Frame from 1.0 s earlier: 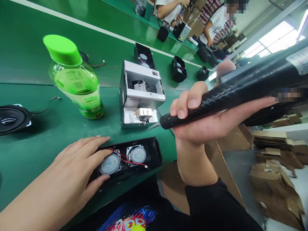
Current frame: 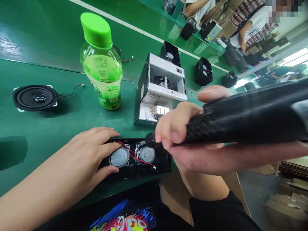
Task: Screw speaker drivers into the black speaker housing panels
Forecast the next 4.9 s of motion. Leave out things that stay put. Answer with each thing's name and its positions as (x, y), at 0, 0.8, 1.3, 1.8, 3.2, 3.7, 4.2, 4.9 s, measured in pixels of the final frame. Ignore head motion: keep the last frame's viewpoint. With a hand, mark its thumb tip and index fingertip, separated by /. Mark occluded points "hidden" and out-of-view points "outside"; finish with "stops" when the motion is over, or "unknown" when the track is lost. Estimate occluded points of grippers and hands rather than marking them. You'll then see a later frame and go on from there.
black electric screwdriver: hidden (191, 110) (212, 115) hidden hidden hidden hidden hidden

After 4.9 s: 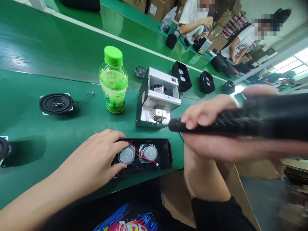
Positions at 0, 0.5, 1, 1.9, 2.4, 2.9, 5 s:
black electric screwdriver: (250, 120) (220, 87) (143, 113) (137, 115) (144, 103) (216, 91) hidden
black speaker housing panel: (140, 156) (139, 157) (136, 157) (134, 156) (135, 156) (138, 157) (132, 154)
left hand: (121, 161)/(129, 148) (123, 183)/(110, 126) (125, 178)/(112, 129) (127, 177)/(118, 131) (126, 178)/(118, 131) (121, 175)/(114, 132) (128, 177)/(120, 128)
right hand: (169, 132)/(166, 117) (268, 66)/(191, 78) unknown

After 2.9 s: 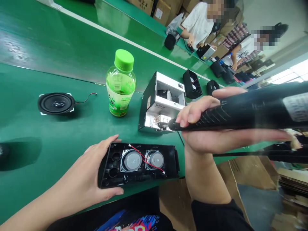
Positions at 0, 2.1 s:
black speaker housing panel: (139, 164) (133, 160)
left hand: (120, 181)/(116, 136) (127, 184)/(122, 132)

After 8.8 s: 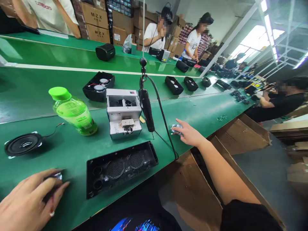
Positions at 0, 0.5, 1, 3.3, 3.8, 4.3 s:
round speaker driver with red wire: hidden hidden (107, 173) hidden hidden (115, 166)
round speaker driver with red wire: (176, 130) (178, 128) (191, 124) (136, 159) stops
right hand: (174, 134)/(173, 127) (174, 126)/(176, 122) (194, 125)/(185, 115) (141, 162)/(133, 162) (139, 161)/(131, 162) (147, 124)/(145, 113)

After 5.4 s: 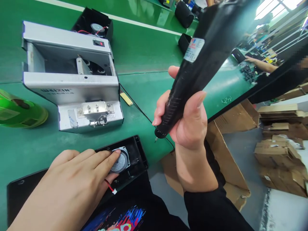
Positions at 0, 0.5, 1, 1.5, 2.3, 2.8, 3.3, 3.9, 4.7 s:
black speaker housing panel: (96, 176) (103, 168) (107, 167) (99, 172) (97, 178) (100, 173) (105, 169) (107, 169) (102, 170)
round speaker driver with red wire: (119, 160) (125, 158) (126, 156) (121, 159) (122, 159) (124, 157) (127, 157) (128, 157) (124, 157)
left hand: (110, 168)/(120, 156) (117, 164)/(123, 153) (117, 161)/(122, 155) (110, 167)/(120, 159) (113, 168)/(119, 161) (115, 163)/(118, 164) (117, 163)/(123, 153) (116, 166)/(121, 157) (116, 164)/(121, 157)

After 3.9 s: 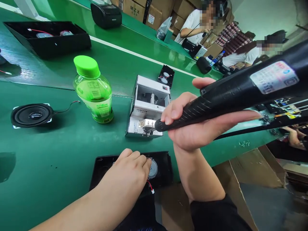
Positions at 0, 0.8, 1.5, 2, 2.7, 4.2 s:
black electric screwdriver: (236, 93) (275, 131) (234, 191) (221, 198) (235, 230) (196, 160)
left hand: (141, 173)/(145, 167) (143, 171)/(146, 166) (144, 170)/(146, 172) (143, 169)/(144, 174) (140, 172)/(146, 172) (137, 199)/(150, 180)

